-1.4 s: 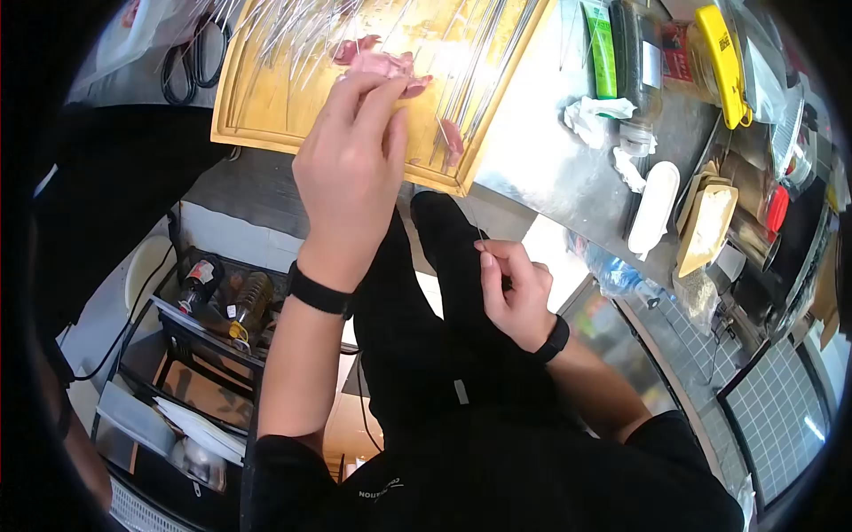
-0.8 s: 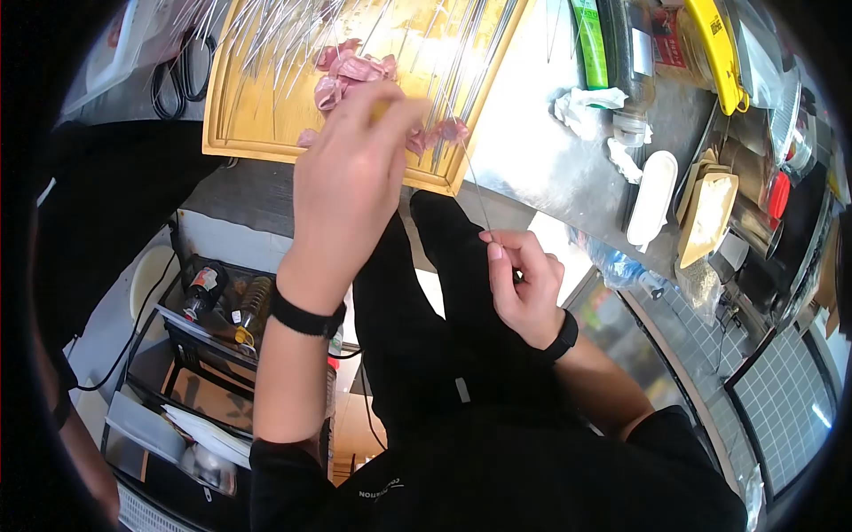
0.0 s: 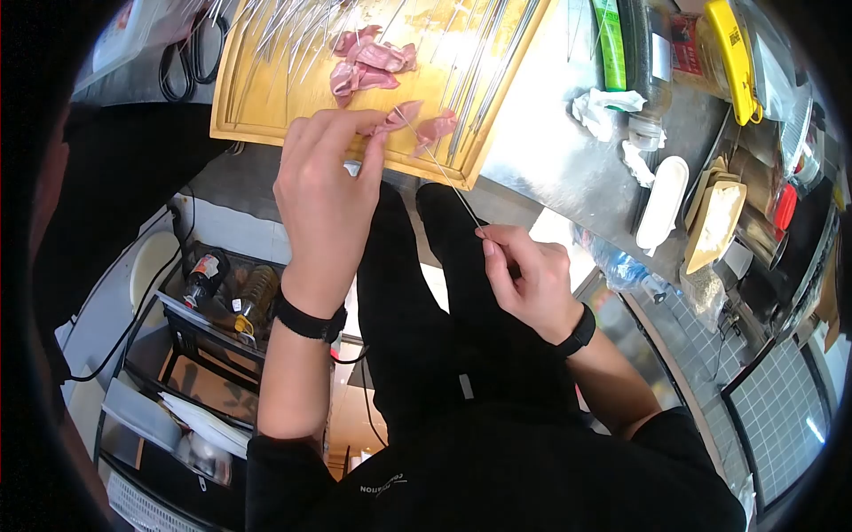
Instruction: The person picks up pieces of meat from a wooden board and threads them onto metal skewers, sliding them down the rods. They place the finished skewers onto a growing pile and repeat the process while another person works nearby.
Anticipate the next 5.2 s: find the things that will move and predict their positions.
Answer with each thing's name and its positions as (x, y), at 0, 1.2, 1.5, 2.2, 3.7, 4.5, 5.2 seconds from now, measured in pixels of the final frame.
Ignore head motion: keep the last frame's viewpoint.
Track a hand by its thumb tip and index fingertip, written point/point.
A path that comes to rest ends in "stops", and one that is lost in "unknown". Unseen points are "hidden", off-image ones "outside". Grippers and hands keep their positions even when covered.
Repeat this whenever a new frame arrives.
metal skewer: (465, 205) (455, 216) (455, 216) (438, 199) (429, 225) (504, 199) (521, 191)
piece of raw meat: (434, 130) (430, 143) (430, 143) (422, 135) (402, 163) (490, 135) (503, 132)
piece of raw meat: (399, 116) (404, 114) (402, 113) (391, 98) (398, 129) (486, 112) (504, 109)
piece of raw meat: hidden hidden hidden hidden hidden (366, 80) (396, 96)
left hand: (381, 138)/(371, 120) (376, 133)/(382, 118) (381, 134)/(380, 127) (378, 126)/(376, 119) (363, 123)/(391, 120) (347, 104)/(330, 84) (394, 108)/(401, 83)
right hand: (487, 245)/(486, 239) (483, 264)/(481, 254) (479, 262)/(478, 254) (458, 237)/(458, 229) (452, 269)/(449, 254) (503, 232)/(499, 224) (521, 225)/(518, 218)

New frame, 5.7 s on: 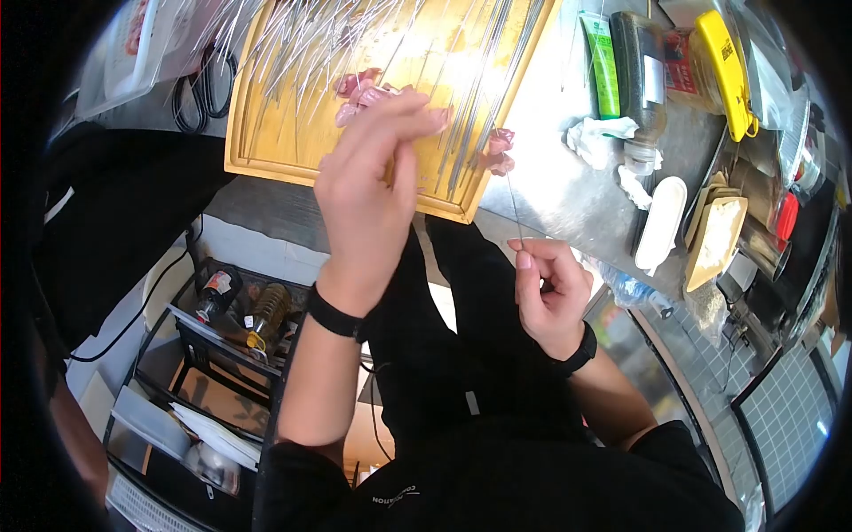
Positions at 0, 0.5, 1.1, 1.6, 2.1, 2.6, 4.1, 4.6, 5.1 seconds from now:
metal skewer: (516, 221) (508, 220) (468, 237) (461, 240) (458, 244) (448, 242) (521, 230) (520, 225) (513, 226)
piece of raw meat: (498, 164) (486, 165) (452, 192) (448, 194) (449, 195) (436, 195) (502, 183) (501, 179) (496, 179)
piece of raw meat: (501, 141) (483, 147) (439, 178) (430, 183) (431, 183) (422, 180) (505, 164) (503, 160) (496, 162)
piece of raw meat: (437, 117) (420, 140) (402, 147) (402, 147) (405, 147) (406, 146) (494, 150) (491, 145) (483, 147)
piece of raw meat: hidden hidden (379, 100) (379, 100) (379, 100) (379, 100) (397, 148) (399, 145) (408, 151)
left hand: (397, 141)/(422, 114) (407, 159)/(407, 133) (374, 170)/(369, 153) (373, 169)/(367, 160) (377, 171)/(370, 163) (382, 174)/(375, 165) (387, 172)/(399, 161) (395, 152)/(396, 146) (378, 161)/(399, 139)
right hand: (518, 254)/(514, 247) (515, 251)/(511, 244) (492, 270)/(490, 262) (488, 273)/(486, 267) (483, 284)/(486, 282) (472, 278)/(482, 279) (527, 260)/(522, 255) stops

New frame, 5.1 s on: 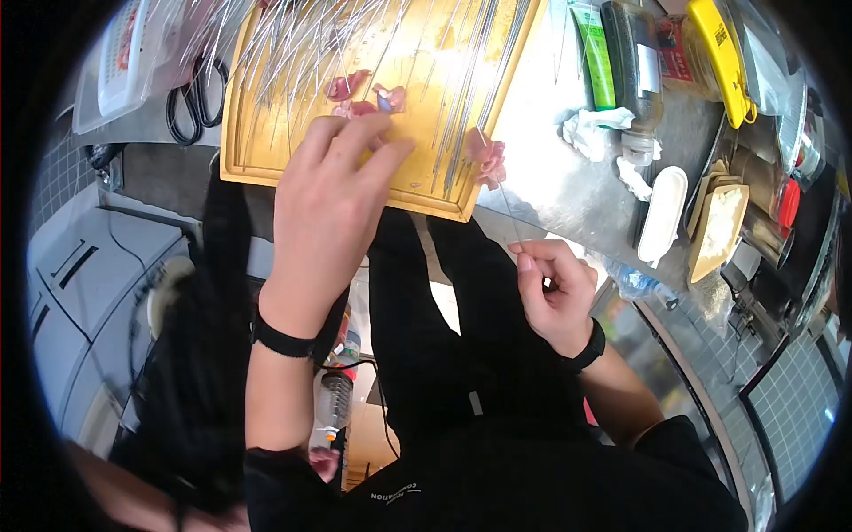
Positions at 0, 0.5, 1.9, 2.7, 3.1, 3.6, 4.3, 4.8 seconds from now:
metal skewer: (511, 222) (508, 216) (456, 237) (452, 235) (450, 232) (437, 218) (459, 221) (467, 214)
piece of raw meat: (491, 176) (487, 173) (442, 203) (440, 202) (441, 199) (442, 190) (448, 198) (476, 195)
piece of raw meat: (491, 158) (487, 155) (440, 187) (439, 184) (438, 182) (427, 171) (443, 182) (483, 180)
piece of raw meat: (477, 144) (474, 141) (424, 167) (422, 164) (422, 163) (420, 154) (435, 165) (492, 164)
piece of raw meat: (401, 152) (411, 158) (406, 146) (400, 135) (406, 135) (403, 136) (432, 152) (490, 147)
left hand: (371, 163)/(390, 140) (407, 176)/(414, 158) (382, 161)/(379, 152) (377, 153)/(381, 139) (384, 159)/(390, 141) (382, 157)/(384, 145) (399, 165)/(381, 125) (477, 134)/(494, 135)
right hand: (521, 255)/(516, 247) (519, 250)/(515, 243) (485, 280)/(483, 273) (477, 273)/(474, 267) (471, 270)/(470, 263) (457, 257)/(457, 249) (472, 262)/(470, 256) (455, 236)/(460, 227)

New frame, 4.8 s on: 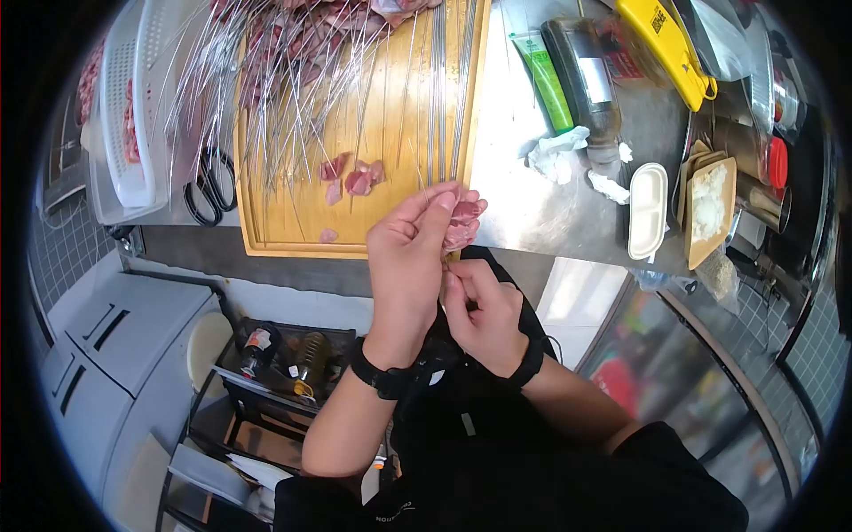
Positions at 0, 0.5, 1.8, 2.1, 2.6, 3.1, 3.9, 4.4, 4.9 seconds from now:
metal skewer: (450, 259) (388, 231) (401, 271) stops
metal skewer: hidden hidden (441, 192) (443, 202) (425, 229) (451, 279) (432, 288) (429, 297) (415, 284)
piece of raw meat: (458, 239) (403, 206) stops
piece of raw meat: (462, 225) (404, 191) stops
piece of raw meat: (466, 210) (403, 179) stops
piece of raw meat: (461, 197) (394, 168) stops
left hand: (443, 192)/(461, 186) (367, 227)/(376, 184) (370, 241)/(382, 222) (373, 234)/(384, 214) (434, 255)/(439, 241) (431, 267)/(435, 263) (404, 212)/(412, 202) (408, 210)/(416, 203) (402, 219)/(408, 213)
right hand: (446, 277)/(448, 269) (392, 254)/(402, 245) (448, 147)/(460, 148) (452, 173)/(458, 181) (451, 311)/(462, 305) (449, 310)/(450, 290) (446, 325)/(437, 301) (435, 340)/(433, 310) (418, 322)/(419, 297)

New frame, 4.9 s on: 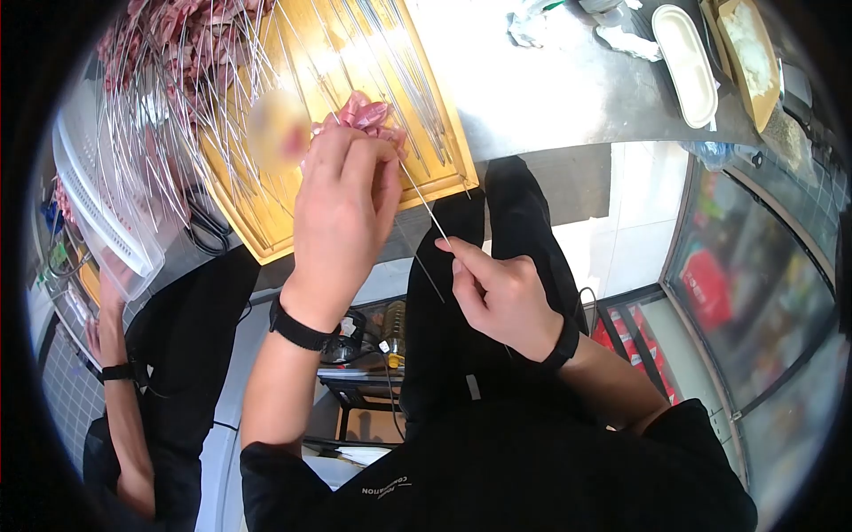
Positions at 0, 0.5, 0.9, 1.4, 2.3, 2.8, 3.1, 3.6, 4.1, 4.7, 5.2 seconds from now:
metal skewer: (439, 229) (446, 228) (449, 224) (443, 220) (436, 217) (433, 203) (435, 191) (445, 216) (459, 218) (464, 218) (453, 203)
piece of raw meat: (371, 132) (371, 132) (371, 132) (371, 132) (371, 132) (371, 132) (371, 132) (371, 132) (371, 132) (371, 132) (389, 165)
piece of raw meat: (374, 114) (374, 114) (374, 114) (374, 114) (374, 114) (374, 114) (374, 114) (374, 114) (374, 114) (374, 114) (393, 149)
piece of raw meat: (357, 105) (357, 105) (357, 105) (357, 105) hidden hidden hidden (377, 126) hidden hidden hidden
left hand: (387, 162)/(386, 152) (382, 140)/(381, 126) (378, 144)/(376, 130) (386, 138)/(374, 135) (365, 127)/(367, 117) (373, 128)/(368, 119) (367, 124)/(367, 116) (365, 124)/(352, 111) (383, 131)/(379, 120) (384, 131)/(380, 120) (407, 149)/(400, 144)
right hand: (457, 271)/(448, 242) (466, 277)/(458, 261) (472, 260)/(460, 249) (469, 260)/(458, 247) (456, 257)/(451, 248) (456, 245)/(454, 235) (454, 228)/(453, 218) (467, 257)/(460, 246) (484, 257)/(477, 248) (485, 257)/(482, 247) (466, 235)/(462, 224)

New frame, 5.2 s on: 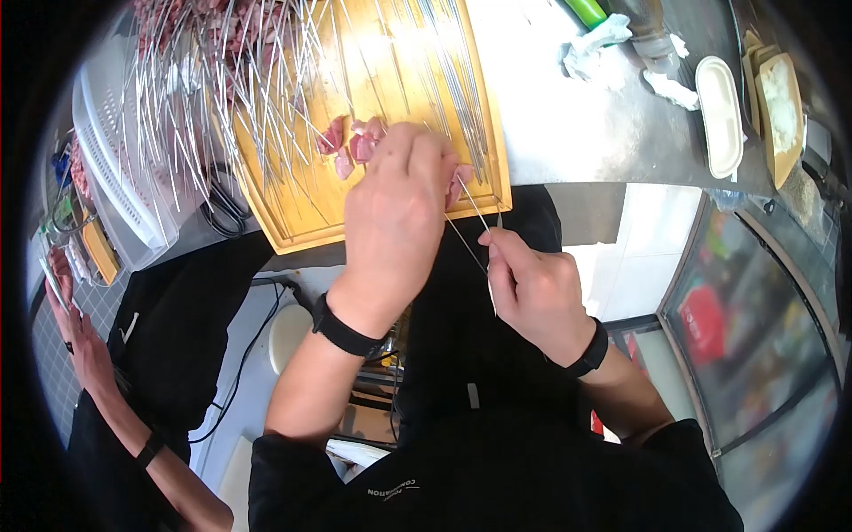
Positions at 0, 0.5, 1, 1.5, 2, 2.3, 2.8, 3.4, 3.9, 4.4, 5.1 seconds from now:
metal skewer: (459, 235) (481, 286) (427, 282) (137, 334) hidden hidden hidden hidden hidden hidden hidden
metal skewer: (483, 222) (501, 278) (473, 253) (221, 267) hidden hidden hidden hidden hidden hidden hidden
metal skewer: hidden hidden hidden hidden hidden hidden (473, 118) (533, 186) (525, 231) (497, 238) (492, 231)
piece of raw meat: (459, 182) (469, 247) (402, 237) (167, 204) hidden hidden hidden hidden hidden hidden hidden
piece of raw meat: (448, 209) (440, 240) (318, 254) (81, 258) hidden hidden hidden hidden hidden hidden hidden
piece of raw meat: (442, 188) (451, 220) (370, 205) (143, 177) hidden hidden hidden hidden hidden hidden hidden
piece of raw meat: hidden (462, 201) (395, 175) (150, 150) hidden hidden hidden hidden hidden hidden hidden
piece of raw meat: (362, 148) (362, 148) (362, 148) (362, 148) (362, 148) (362, 148) (376, 138) (426, 157) (425, 157) (424, 156) (427, 148)
left hand: (448, 163)/(443, 158) (389, 239)/(377, 195) (363, 173)/(419, 143) (81, 204)/(124, 107) (191, 271)/(213, 242) (305, 255)/(321, 244) (368, 155)/(360, 141) (434, 186)/(425, 156) (406, 179)/(403, 158) (408, 178)/(400, 167) (416, 170)/(414, 162)
right hand: (491, 255)/(490, 244) (515, 310)/(497, 311) (480, 293)/(461, 299) (296, 300)/(308, 294) (145, 140)/(185, 113) (449, 39)/(465, 35) (446, 44)/(465, 52) (529, 191)/(535, 195) (537, 261)/(531, 246) (517, 267)/(511, 254) (506, 257)/(502, 246)

